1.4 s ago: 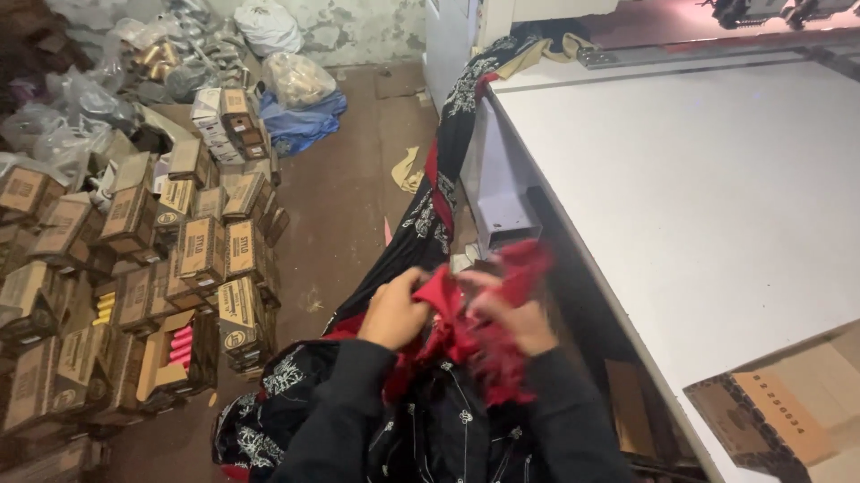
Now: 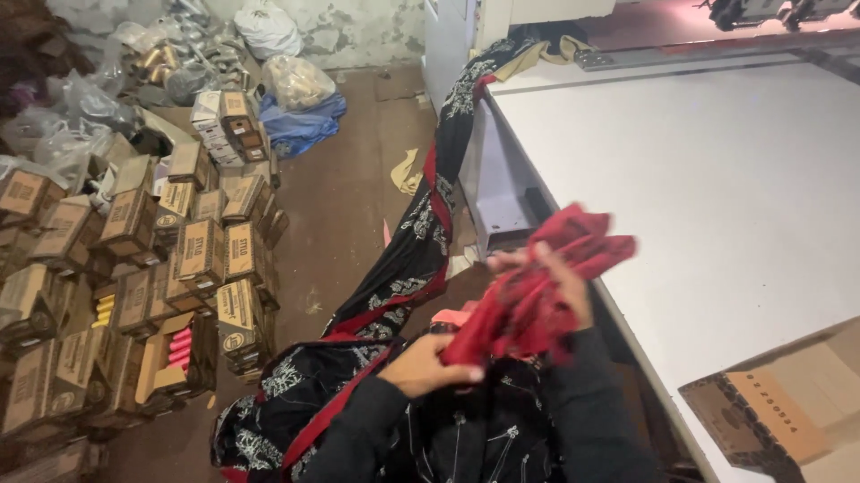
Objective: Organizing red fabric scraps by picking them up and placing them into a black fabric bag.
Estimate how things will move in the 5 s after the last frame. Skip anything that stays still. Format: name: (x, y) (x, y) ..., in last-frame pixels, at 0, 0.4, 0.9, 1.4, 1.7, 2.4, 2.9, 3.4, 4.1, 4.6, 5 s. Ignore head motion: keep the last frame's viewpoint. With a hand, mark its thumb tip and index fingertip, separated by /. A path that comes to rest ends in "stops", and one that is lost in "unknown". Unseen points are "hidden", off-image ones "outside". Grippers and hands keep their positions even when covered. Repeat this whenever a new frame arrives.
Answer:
red fabric strip bundle: (537, 293) (473, 308) (587, 274) (485, 323) (561, 294) (484, 323) (597, 285) (602, 296) (512, 310) (500, 288) (577, 273)
left hand: (481, 383)/(474, 369) (431, 295)/(445, 280) (450, 369)/(440, 365) (465, 272)/(471, 255) (494, 377)/(489, 367) (461, 288)/(462, 279) (430, 346)/(425, 342) (417, 332)/(423, 328) (486, 320)/(466, 265) (493, 309)/(493, 292) (559, 321)/(516, 276)
right hand: (530, 242)/(505, 259) (450, 336)/(463, 305) (573, 222)/(557, 236) (439, 340)/(453, 314) (539, 251)/(516, 251) (445, 333)/(449, 297) (575, 255)/(539, 280) (515, 277)/(516, 275) (459, 288)/(478, 280) (494, 294)/(516, 282) (582, 276)/(595, 270)

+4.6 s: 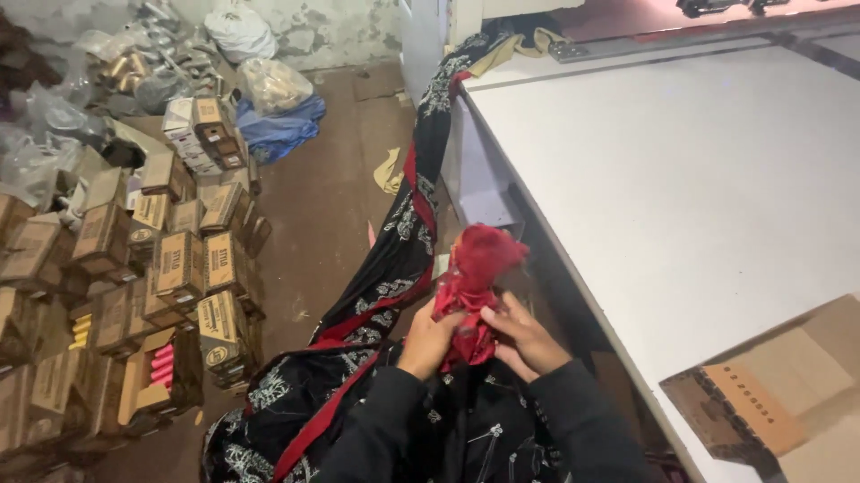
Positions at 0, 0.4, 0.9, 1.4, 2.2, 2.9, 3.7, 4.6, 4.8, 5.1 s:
red fabric strip bundle: (473, 293) (558, 269) (675, 263) (686, 263) (665, 272) stops
black embroidered fabric: (464, 427) (464, 427) (464, 427) (478, 414) (431, 420) (424, 430) (449, 433) (499, 383) (476, 397) (478, 410)
red fabric border strip: hidden hidden (419, 341) (419, 341) (407, 346) (410, 351) hidden (363, 302) (347, 310) (389, 410)
left hand: (469, 314)/(469, 296) (535, 324)/(491, 278) (529, 348)/(528, 337) (518, 341)/(521, 339) (399, 340)/(401, 338) (419, 358)/(422, 344) (443, 364)/(445, 360) (260, 279)/(268, 287) (269, 267)/(295, 262) (418, 394)/(383, 365)
right hand: (465, 301)/(491, 284) (560, 274)/(573, 268) (646, 293)/(647, 290) (645, 297)/(661, 282) (442, 360)/(444, 338) (428, 374)/(444, 362) (453, 370)/(455, 367) (626, 269)/(625, 286) (569, 274)/(581, 275) (534, 270)/(537, 275)

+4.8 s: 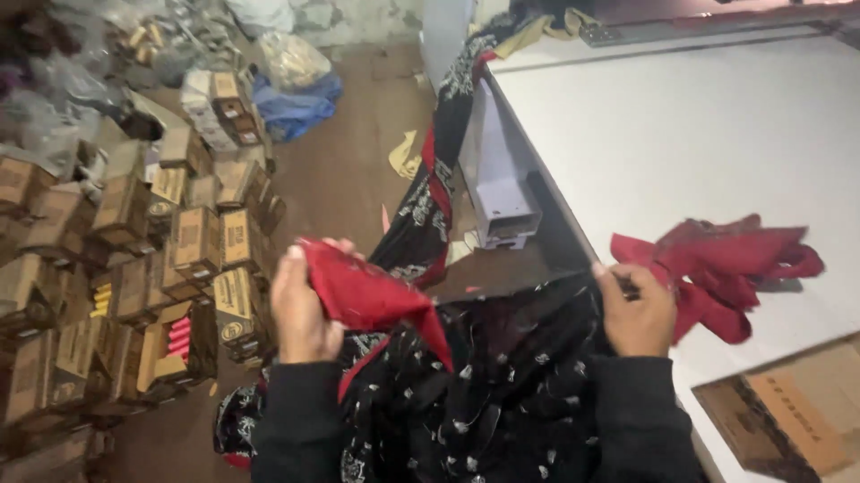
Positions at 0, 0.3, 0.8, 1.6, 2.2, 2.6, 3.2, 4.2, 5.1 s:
black embroidered fabric: (497, 389) (496, 401) (484, 410) (501, 392) (514, 387) (435, 419) (469, 399) (475, 388) (481, 384)
red fabric border strip: (374, 295) (410, 398) (416, 366) (352, 377) (390, 380) (456, 382) (428, 328) (389, 362) (395, 321)
left hand: (295, 247)/(321, 244) (437, 382)/(401, 351) (429, 338)/(414, 343) (234, 300)/(259, 301) (317, 262)/(337, 291) (447, 342)/(441, 330) (428, 233)/(427, 249) (386, 344)/(377, 325) (329, 237)/(327, 219)
right hand: (598, 270)/(610, 272) (562, 265)/(565, 269) (528, 311)/(523, 269) (606, 308)/(608, 306) (424, 370)/(416, 354) (456, 316)/(455, 314) (467, 239)/(480, 264) (527, 250)/(542, 270) (556, 228)/(569, 252)

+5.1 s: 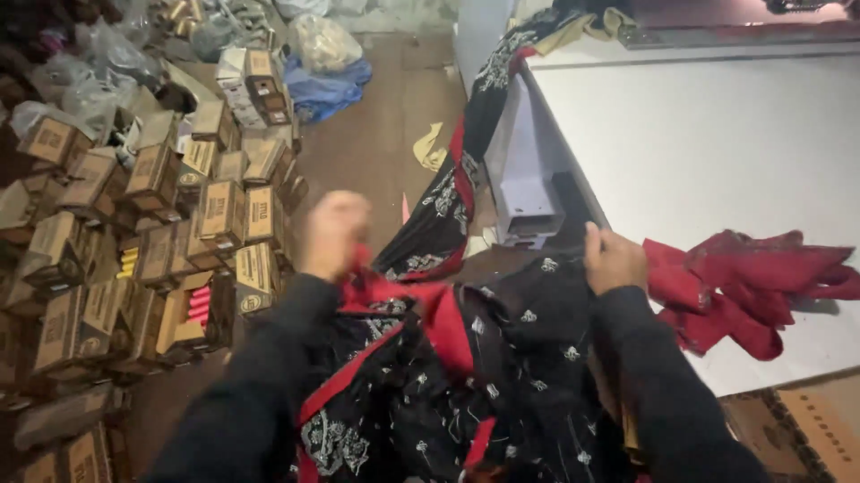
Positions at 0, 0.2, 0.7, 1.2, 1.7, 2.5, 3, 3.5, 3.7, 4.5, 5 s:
black embroidered fabric: (504, 376) (490, 376) (492, 385) (522, 370) (517, 376) (453, 406) (449, 421) (436, 427) (432, 430) (440, 426) (457, 408)
red fabric border strip: (427, 306) (428, 337) (454, 309) (443, 278) (461, 324) (486, 320) (468, 344) (476, 389) (472, 392) (485, 395) (473, 338)
left hand: (364, 218)/(364, 200) (408, 295)/(402, 288) (467, 260)/(464, 267) (312, 190)/(315, 205) (418, 302)/(413, 291) (471, 258)/(470, 263) (464, 247)/(458, 260) (476, 322)/(486, 293) (475, 323)/(479, 296) (474, 313)/(478, 296) (416, 271)/(415, 257)
right hand: (590, 228)/(601, 254) (580, 219)/(587, 248) (463, 286)/(451, 291) (609, 222)/(609, 240) (592, 221)/(601, 238) (492, 283)/(479, 273) (496, 280)/(524, 316) (498, 294)/(514, 311) (494, 292)/(509, 307) (486, 279)/(479, 305) (606, 283)/(598, 306)

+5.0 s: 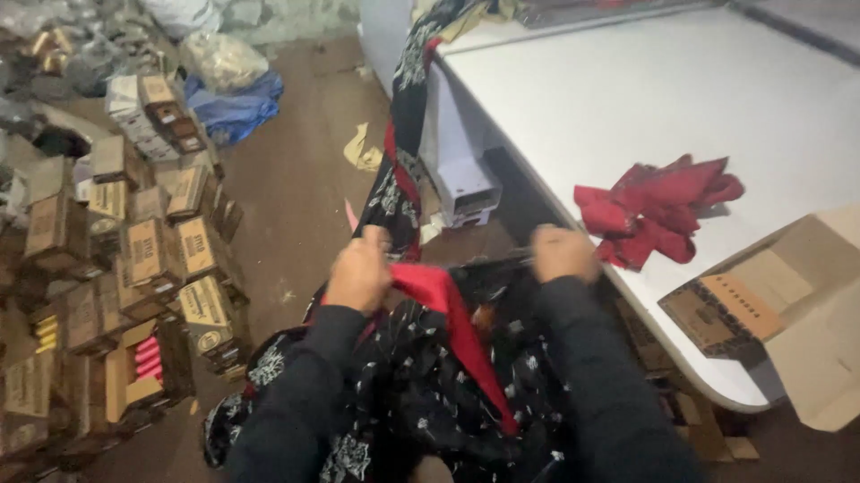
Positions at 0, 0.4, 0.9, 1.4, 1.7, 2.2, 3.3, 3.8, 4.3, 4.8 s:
black embroidered fabric: (450, 373) (453, 380) (475, 393) (486, 358) (487, 379) (491, 391) (504, 354) (493, 368) (507, 363) (486, 353)
red fabric border strip: (450, 306) (450, 337) (453, 343) (443, 363) (454, 352) (447, 322) (454, 356) (445, 334) (455, 230) (446, 262)
left hand: (382, 256)/(379, 244) (433, 262)/(411, 270) (447, 244)/(444, 276) (418, 353)/(400, 326) (458, 304)/(444, 313) (446, 250)/(460, 259) (442, 330)/(430, 326) (439, 284)/(457, 295) (425, 89)/(470, 115) (434, 168)/(451, 195)
right hand: (554, 228)/(551, 250) (515, 238)/(527, 246) (458, 278)/(479, 299) (520, 237)/(540, 253) (471, 282)/(478, 282) (465, 274)/(485, 298) (530, 250)/(545, 262) (479, 316)/(498, 334) (483, 162)/(486, 193) (471, 215)/(489, 250)

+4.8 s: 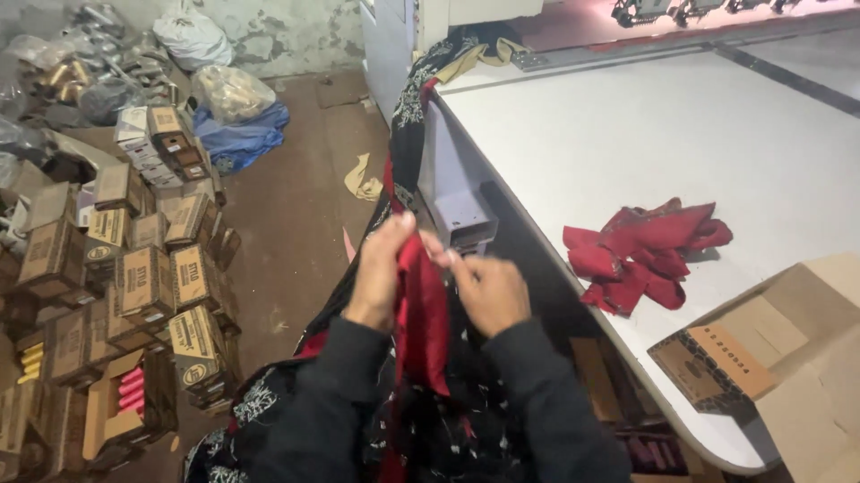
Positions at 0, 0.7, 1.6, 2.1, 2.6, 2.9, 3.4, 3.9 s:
black embroidered fabric: (464, 402) (480, 379) (478, 412) (478, 412) (493, 412) (494, 373) (462, 413) (466, 408)
red fabric border strip: (422, 309) (425, 419) (438, 393) (449, 389) (439, 346) (411, 378) (428, 375) (423, 291)
left hand: (412, 215)/(429, 241) (446, 388)/(416, 354) (442, 350)/(436, 362) (465, 349)/(467, 360) (421, 260)/(432, 287) (398, 293)/(389, 268) (437, 340)/(434, 345) (378, 206)/(393, 220)
right hand: (454, 257)/(472, 292) (532, 263)/(543, 305) (460, 333)/(455, 355) (470, 340)/(485, 359) (475, 283)/(487, 308) (549, 265)/(559, 282) (464, 316)/(468, 311) (454, 238)/(463, 267)

